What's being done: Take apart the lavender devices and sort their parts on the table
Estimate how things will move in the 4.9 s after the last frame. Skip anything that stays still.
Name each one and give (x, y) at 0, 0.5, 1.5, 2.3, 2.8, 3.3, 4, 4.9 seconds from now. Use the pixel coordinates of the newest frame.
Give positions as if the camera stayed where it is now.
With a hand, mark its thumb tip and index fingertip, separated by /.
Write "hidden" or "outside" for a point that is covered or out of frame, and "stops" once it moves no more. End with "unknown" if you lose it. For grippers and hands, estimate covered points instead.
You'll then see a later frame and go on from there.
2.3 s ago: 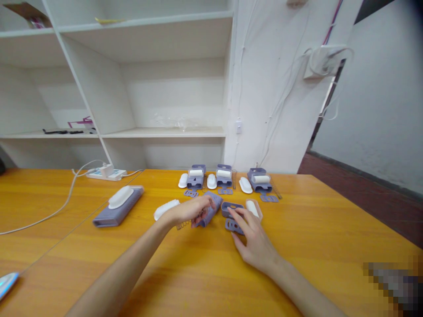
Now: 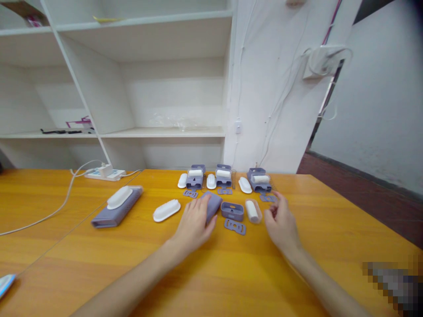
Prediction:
metal coil spring: (272, 210) (305, 207) (309, 222) stops
lavender device body: (210, 207) (204, 209) (209, 216) (212, 216) (211, 218) (212, 219) (211, 223) (212, 223)
lavender end cap: (232, 210) (232, 210) (232, 210) (232, 210) (232, 210) (234, 200) (210, 200) (210, 200)
lavender slotted plate: (235, 227) (235, 227) (235, 227) (235, 227) (235, 227) (235, 227) (233, 226) (210, 247)
white roller in clear cover: (253, 211) (253, 211) (253, 211) (257, 203) (212, 216) stops
left hand: (214, 216)/(213, 197) (202, 223)/(202, 207) (209, 237)/(211, 215) (187, 211)/(186, 202) (208, 234)/(210, 210) (205, 227)/(208, 211) (208, 232)/(199, 202) (207, 230)/(193, 195)
right hand: (268, 206)/(273, 191) (309, 217)/(309, 216) (262, 211)/(261, 200) (259, 210)/(258, 205) (224, 214)/(217, 207) (241, 207)/(238, 200) (235, 214)/(230, 209) (223, 247)/(222, 239)

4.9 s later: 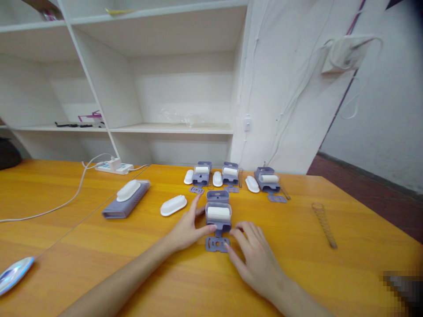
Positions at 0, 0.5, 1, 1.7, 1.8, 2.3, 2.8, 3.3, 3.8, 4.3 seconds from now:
lavender device body: (219, 220) (234, 226) (255, 219) (292, 216) (295, 217) stops
lavender end cap: (218, 198) (234, 204) (255, 201) (296, 201) stops
lavender slotted plate: (217, 245) (220, 250) (221, 251) (217, 243) (221, 241) (260, 264) (293, 259) (328, 253) stops
white roller in clear cover: (219, 213) (234, 221) (259, 215) (302, 215) (305, 215) stops
white oval brush: (174, 206) (174, 206) (174, 206) (174, 206) (174, 206) (171, 204) (188, 209) (263, 215) (269, 214) (271, 207)
left hand: (214, 227)/(200, 192) (225, 225)/(210, 196) (230, 248)/(229, 219) (219, 249)/(220, 243) (225, 251)/(223, 240) (192, 217)/(191, 205) (192, 214)/(189, 202) (248, 225)/(247, 210) (231, 230)/(231, 218) (233, 234)/(232, 221)
right hand: (230, 245)/(229, 237) (226, 230)/(254, 200) (254, 222)/(277, 198) (288, 220)/(310, 202) (272, 238)/(271, 216) (283, 292)/(264, 267) unknown

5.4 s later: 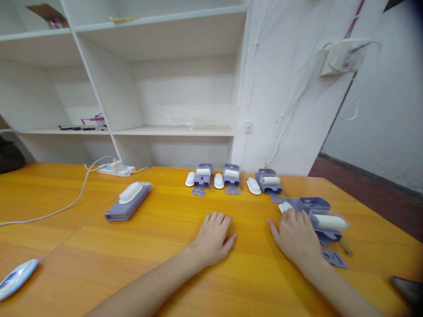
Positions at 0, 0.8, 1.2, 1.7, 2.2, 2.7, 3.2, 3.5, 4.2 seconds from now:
lavender device body: (128, 203) (128, 203) (128, 203) (137, 201) (203, 223) (233, 226) (230, 227) (224, 219) (221, 226)
white oval brush: (130, 192) (130, 192) (130, 192) (139, 189) (204, 213) (230, 215) (229, 217) (223, 209) (221, 217)
clear plastic cover: hidden hidden (148, 186) (150, 187) (219, 209) (254, 233) (253, 233) (256, 222) (256, 213)
white lint roller: hidden hidden hidden hidden (216, 209) (250, 232) (250, 232) (243, 218) (242, 228)
right hand: (272, 220)/(285, 217) (271, 246)/(273, 230) (244, 217)/(244, 210) (246, 217)/(245, 210) (244, 219)/(242, 207) (241, 239)/(242, 209) (243, 242)/(241, 212) (245, 231)/(247, 209) (243, 237)/(243, 219)

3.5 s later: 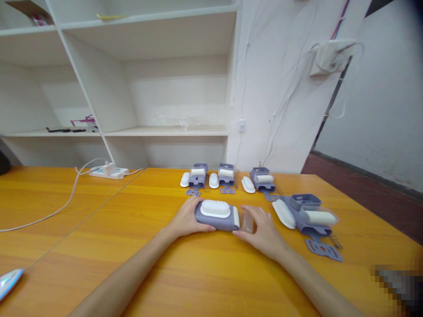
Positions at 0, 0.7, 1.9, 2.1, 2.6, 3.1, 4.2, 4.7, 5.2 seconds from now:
lavender device body: (217, 218) (213, 226) (211, 238) (210, 235) (209, 228) (209, 228) (209, 229) (215, 236) (210, 245)
white oval brush: (215, 209) (213, 216) (209, 227) (209, 224) (210, 218) (209, 217) (209, 218) (216, 225) (210, 237)
white lint roller: (236, 217) (234, 227) (231, 246) (232, 241) (236, 227) (245, 208) (247, 220) stops
lavender end cap: hidden hidden hidden hidden hidden hidden hidden (230, 246) (211, 266)
left hand: (213, 231)/(207, 203) (208, 240)/(206, 207) (204, 251)/(205, 213) (204, 249)/(204, 214) (205, 243)/(203, 210) (205, 242)/(203, 210) (206, 242)/(203, 210) (211, 250)/(210, 211) (209, 239)/(212, 211)
right hand: (239, 230)/(241, 208) (236, 236)/(237, 218) (225, 254)/(236, 239) (225, 252)/(238, 236) (234, 231)/(240, 212) (243, 212)/(248, 200) (244, 221)/(244, 215) (224, 250)/(223, 218) (219, 271)/(217, 226)

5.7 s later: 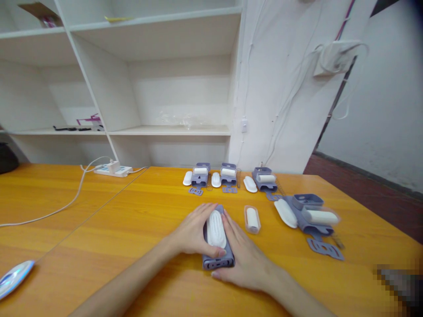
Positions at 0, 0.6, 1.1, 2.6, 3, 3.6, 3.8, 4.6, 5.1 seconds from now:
lavender device body: (217, 240) (218, 240) (211, 238) (215, 232) (222, 226) (222, 208) stops
white oval brush: (216, 230) (214, 222) (215, 227) (217, 207) stops
lavender end cap: (219, 259) (230, 249) (232, 243) (236, 243) (246, 231) (234, 227) stops
left hand: (221, 254)/(218, 205) (223, 231)/(204, 211) (210, 243)/(218, 223) (212, 194)/(211, 190) (200, 215)/(206, 204) (225, 216)/(230, 208) (224, 216)/(227, 209) (223, 213)/(225, 208) (225, 212)/(224, 205)
right hand: (219, 277)/(224, 215) (222, 257)/(227, 213) (223, 251)/(227, 213) (227, 251)/(228, 214) (235, 243)/(243, 211) (227, 228)/(229, 222) (226, 233)/(227, 224) (228, 229)/(227, 226) (229, 228)/(228, 225)

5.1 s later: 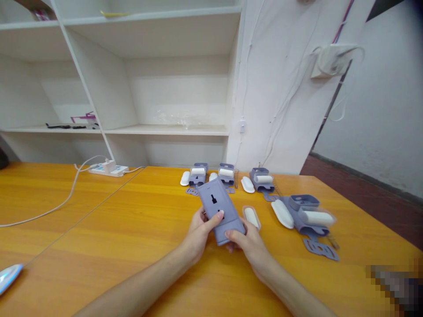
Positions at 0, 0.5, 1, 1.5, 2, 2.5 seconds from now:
lavender device body: (219, 210) (194, 184) (177, 185) (189, 203) stops
lavender end cap: (230, 232) (223, 234) (232, 222) (235, 220) (231, 229) (229, 239)
lavender slotted plate: hidden hidden (211, 188) (220, 179) (220, 179) hidden
left hand: (222, 213)/(221, 206) (195, 188)/(198, 187) (175, 183)/(178, 189) (190, 198)/(183, 207) (222, 211)/(223, 203) (221, 185)/(219, 189)
right hand: (226, 229)/(225, 226) (221, 241)/(222, 232) (229, 227)/(233, 219) (233, 224)/(237, 218) (230, 231)/(231, 225) (225, 240)/(231, 239)

